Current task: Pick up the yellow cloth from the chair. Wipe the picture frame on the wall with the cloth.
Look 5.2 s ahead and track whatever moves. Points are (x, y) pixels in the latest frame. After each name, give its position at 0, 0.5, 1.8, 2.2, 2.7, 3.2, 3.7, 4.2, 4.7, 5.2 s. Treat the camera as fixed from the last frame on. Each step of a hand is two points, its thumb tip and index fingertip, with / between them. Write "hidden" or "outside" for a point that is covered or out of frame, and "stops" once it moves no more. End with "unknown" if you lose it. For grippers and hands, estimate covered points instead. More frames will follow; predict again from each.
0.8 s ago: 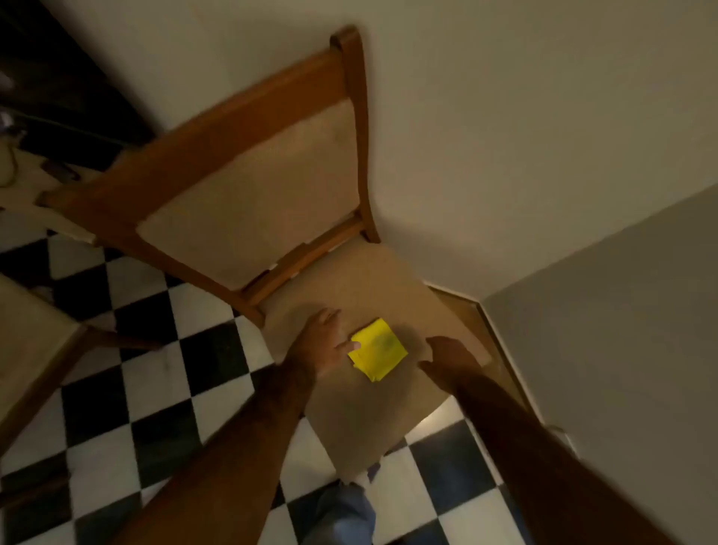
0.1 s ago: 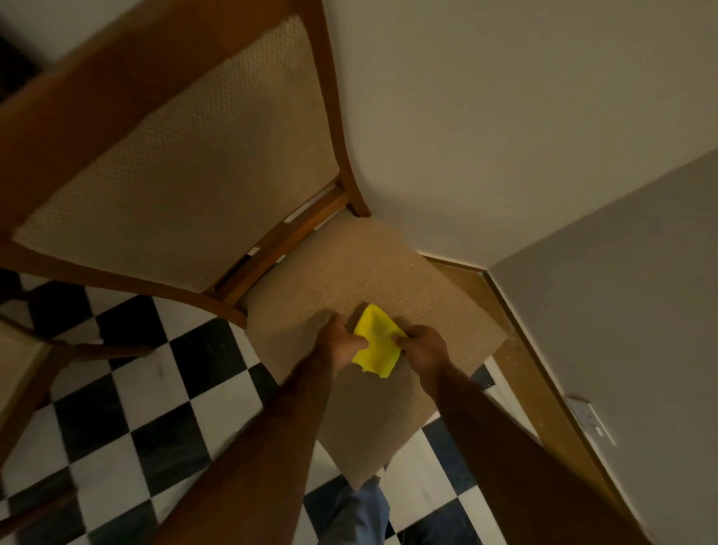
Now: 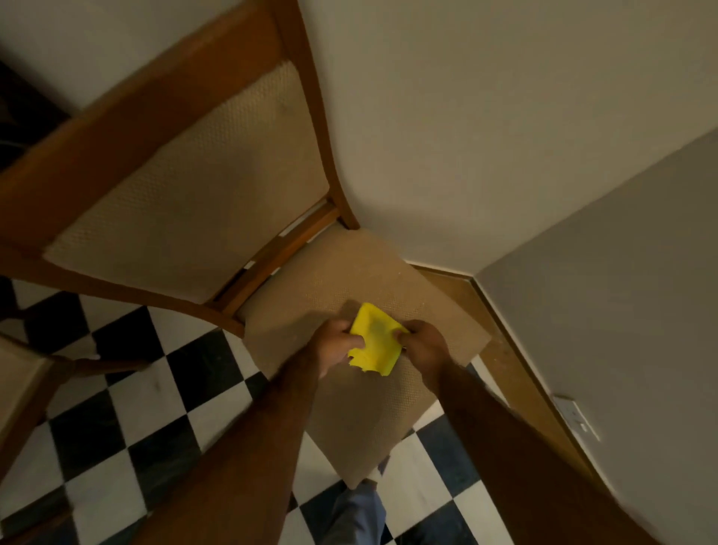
folded yellow cloth: (377, 339) (605, 278) hidden hidden hidden hidden hidden hidden hidden hidden
left hand: (362, 347)/(365, 338) (573, 274)/(561, 251) unknown
right hand: (395, 335)/(393, 334) (653, 294)/(673, 277) unknown

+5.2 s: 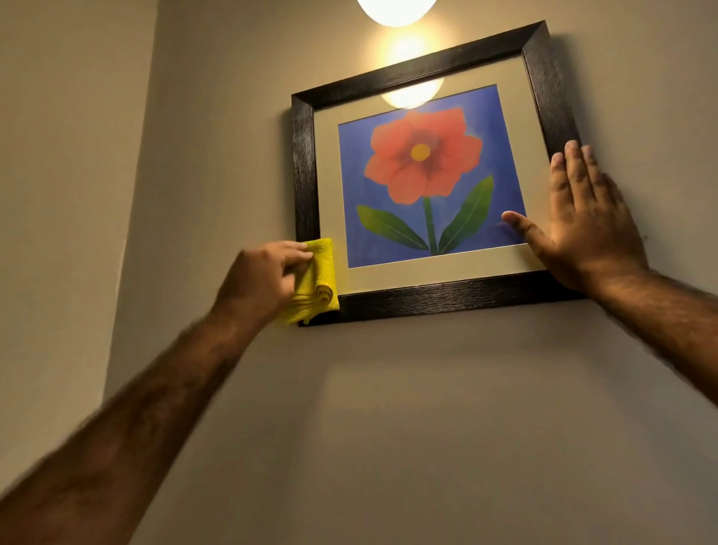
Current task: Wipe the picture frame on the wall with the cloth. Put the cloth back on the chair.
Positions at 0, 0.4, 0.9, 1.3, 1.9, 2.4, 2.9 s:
folded yellow cloth: (313, 280) (306, 280) (280, 285) (206, 356) outside hidden hidden
left hand: (297, 269)/(307, 253) (301, 264)/(295, 240) (265, 272)/(253, 261) (183, 352)/(178, 341) outside unknown
right hand: (510, 213)/(568, 154) (511, 213)/(567, 154) (454, 242)/(485, 168) (199, 367)/(221, 355) outside unknown

